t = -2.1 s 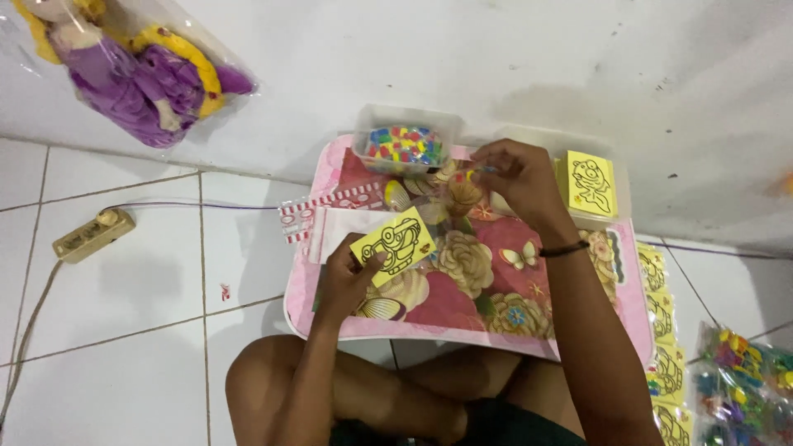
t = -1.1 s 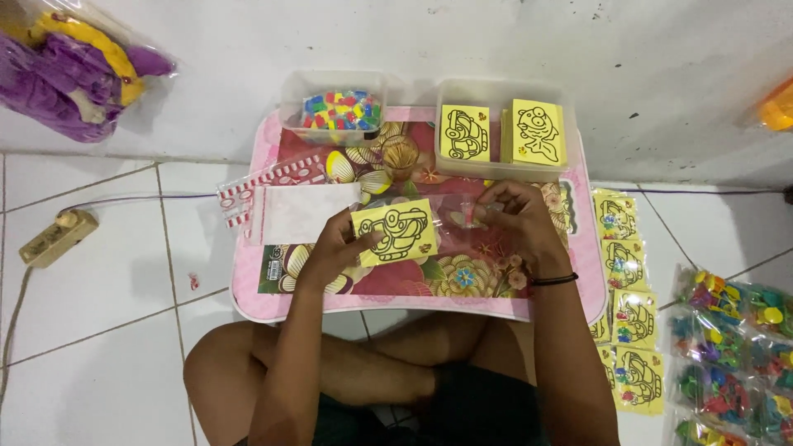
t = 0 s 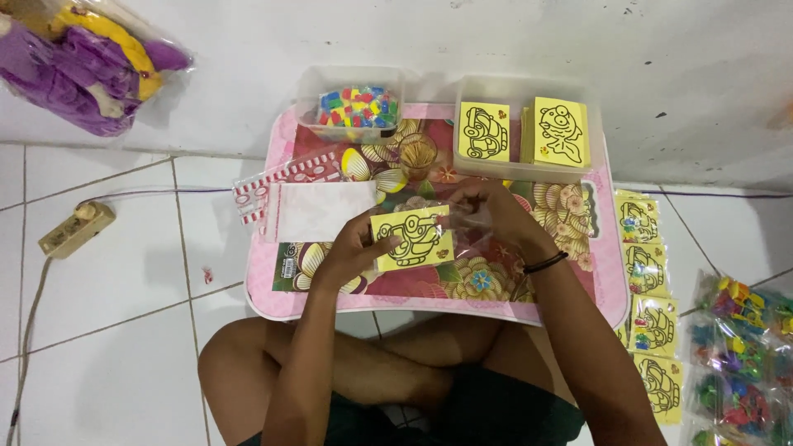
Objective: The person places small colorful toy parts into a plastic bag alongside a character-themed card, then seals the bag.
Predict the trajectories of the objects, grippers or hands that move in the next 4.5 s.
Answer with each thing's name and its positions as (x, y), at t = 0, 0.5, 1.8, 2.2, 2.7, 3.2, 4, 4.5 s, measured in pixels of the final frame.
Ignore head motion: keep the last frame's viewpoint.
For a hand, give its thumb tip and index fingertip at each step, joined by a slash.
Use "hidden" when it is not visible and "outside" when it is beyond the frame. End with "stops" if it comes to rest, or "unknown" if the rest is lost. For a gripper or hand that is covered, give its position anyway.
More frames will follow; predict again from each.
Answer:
small colorful toy parts: (454, 219) (425, 230) (414, 232) (408, 228) (409, 228) (405, 232) stops
right hand: (447, 227)/(448, 208) (425, 228)/(444, 228) (423, 238)/(427, 238) (421, 219)/(430, 233) (428, 226)/(423, 228) (426, 232)/(429, 231) (424, 240)/(412, 227) (425, 237)/(421, 229)

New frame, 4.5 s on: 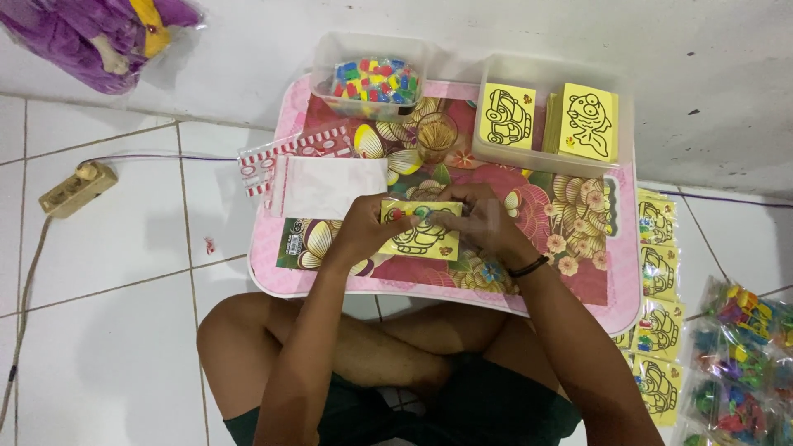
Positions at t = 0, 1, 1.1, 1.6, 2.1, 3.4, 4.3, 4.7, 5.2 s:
clear bag with yellow car card: (424, 229) (424, 223) (423, 223) (414, 214) (413, 208) (404, 200) (401, 191) stops
small colorful toy parts: (413, 216) (410, 207) (406, 206) (396, 197) (395, 192) (384, 187) (382, 180) stops
left hand: (410, 222)/(409, 214) (401, 215)/(404, 207) (400, 215)/(403, 207) (394, 206)/(390, 198) (392, 199)/(391, 193) (382, 187)/(382, 180) (394, 206)/(381, 176) stops
right hand: (437, 221)/(434, 213) (436, 219)/(432, 198) (446, 219)/(435, 189) (467, 155)/(451, 132) (461, 145)/(449, 143) (438, 201)/(441, 188) (453, 180)/(439, 191) (446, 204)/(427, 204) (522, 192)/(467, 168)

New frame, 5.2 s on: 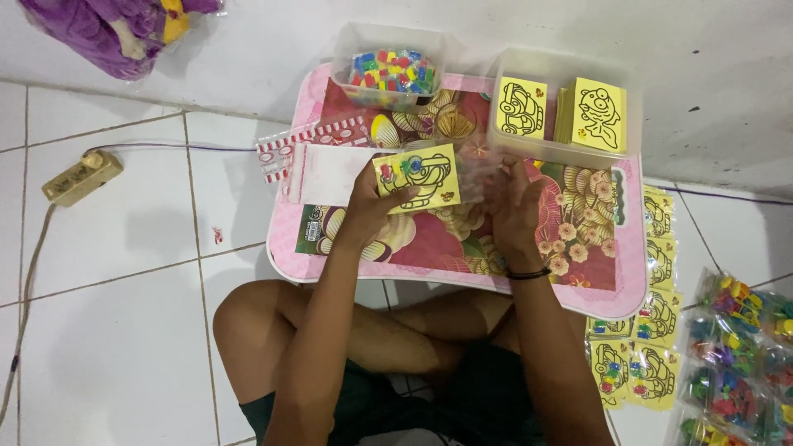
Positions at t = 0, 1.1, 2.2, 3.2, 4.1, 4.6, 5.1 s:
clear bag with yellow car card: (424, 178) (481, 234) (480, 234) (497, 220) (722, 213) (639, 194) (639, 190)
small colorful toy parts: (404, 167) (470, 251) (469, 246) (496, 237) (712, 221) (633, 202) (633, 194)
left hand: (416, 192)/(402, 167) (456, 211)/(446, 170) (450, 203)/(450, 209) (456, 205)/(457, 215) (448, 205)/(446, 218) (436, 202)/(438, 212) (444, 199)/(447, 214)
right hand: (551, 181)/(492, 158) (494, 209)/(498, 200) (503, 207)/(506, 203) (513, 210)/(521, 201) (747, 221)/(758, 218) (653, 185)/(649, 189) (651, 202)/(653, 188)

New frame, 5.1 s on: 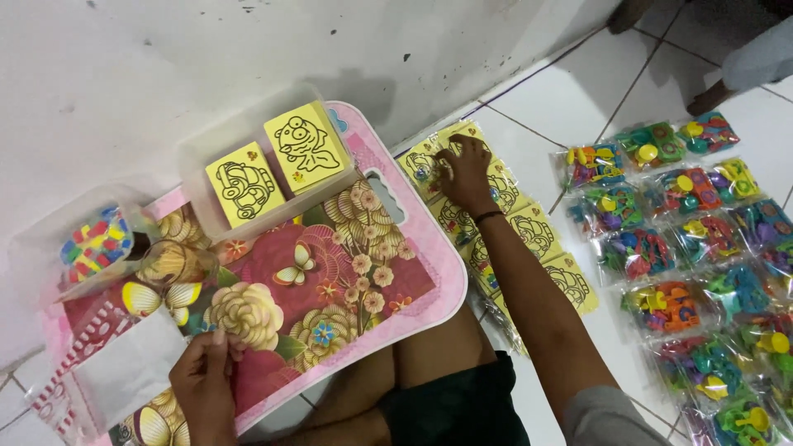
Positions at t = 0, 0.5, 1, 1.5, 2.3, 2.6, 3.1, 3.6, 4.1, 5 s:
clear bag with yellow car card: (428, 166) (442, 177) stops
small colorful toy parts: (424, 175) (428, 185) (434, 198) stops
left hand: (219, 335)/(235, 343) (224, 333)/(242, 345) (121, 376)/(111, 396) (127, 369)/(121, 385) (129, 369)/(122, 375) (128, 370)/(122, 376) (123, 371)/(122, 376) (137, 368)/(124, 372) (125, 369)/(127, 375) (140, 368)/(119, 354)
right hand: (443, 169)/(437, 157) (441, 163)/(432, 162) (249, 325)/(239, 322) (171, 330)/(180, 318) (178, 326)/(175, 321) (173, 324)/(173, 324) (176, 337)/(178, 327) (164, 337)/(161, 337) (174, 342)/(176, 316) (183, 322)/(176, 312)

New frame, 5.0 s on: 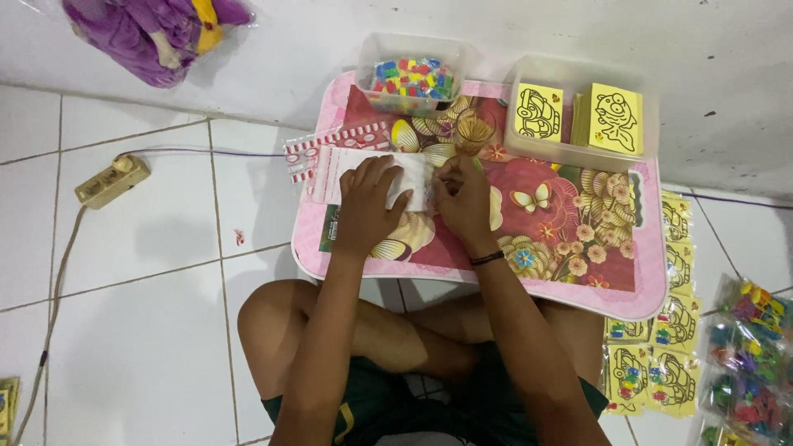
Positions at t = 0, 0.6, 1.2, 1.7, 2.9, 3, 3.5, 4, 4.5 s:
clear plastic bag: (387, 180) (514, 199) (534, 199) (512, 207) (537, 200) (540, 197) (526, 209) (540, 218) (537, 229)
left hand: (410, 192)/(401, 172) (413, 195)/(403, 175) (506, 228)/(506, 214) (494, 195)/(491, 194) (554, 252)/(529, 209) (570, 253)/(539, 207) (559, 257)/(542, 209) (524, 213)/(521, 211) (529, 220)/(498, 226)
right hand: (438, 182)/(444, 172) (562, 206)/(564, 197) (573, 215)/(570, 202) (581, 223)/(561, 203) (572, 258)/(530, 214) (563, 246)/(539, 212) (556, 229)/(540, 213) (559, 217)/(549, 217) (555, 219)/(549, 216)

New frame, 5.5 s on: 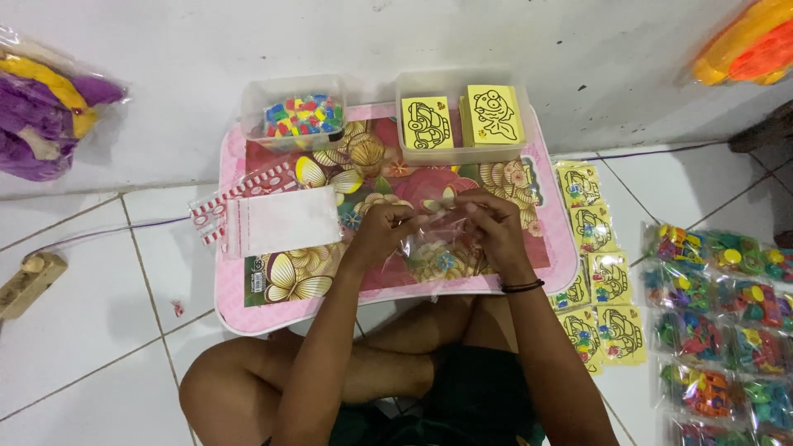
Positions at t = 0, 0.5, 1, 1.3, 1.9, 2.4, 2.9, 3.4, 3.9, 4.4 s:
clear plastic bag: (440, 240) (436, 240) (443, 231) (441, 233) (434, 234) (431, 236) (422, 245) (414, 229) (428, 213) (438, 214)
yellow car card: (426, 124) (426, 124) (428, 119) (436, 112) (468, 161) (452, 194) (430, 230) (431, 217) (440, 210) (443, 214)
left hand: (420, 219)/(419, 228) (423, 223)/(419, 227) (428, 222)/(424, 228) (425, 221)/(424, 225) (421, 219)/(423, 222) (417, 212)/(422, 225) (417, 218)/(407, 239) (378, 196)/(417, 202) (423, 222)/(415, 202) (415, 222)/(414, 208)
right hand: (468, 203)/(459, 198) (451, 115)/(446, 108) (428, 146)/(418, 88) (440, 90)/(430, 75) (498, 145)/(502, 129) (475, 174)/(473, 164) (438, 220)/(437, 204) (447, 208)/(453, 205) (449, 204)/(452, 194) (473, 221)/(467, 212)

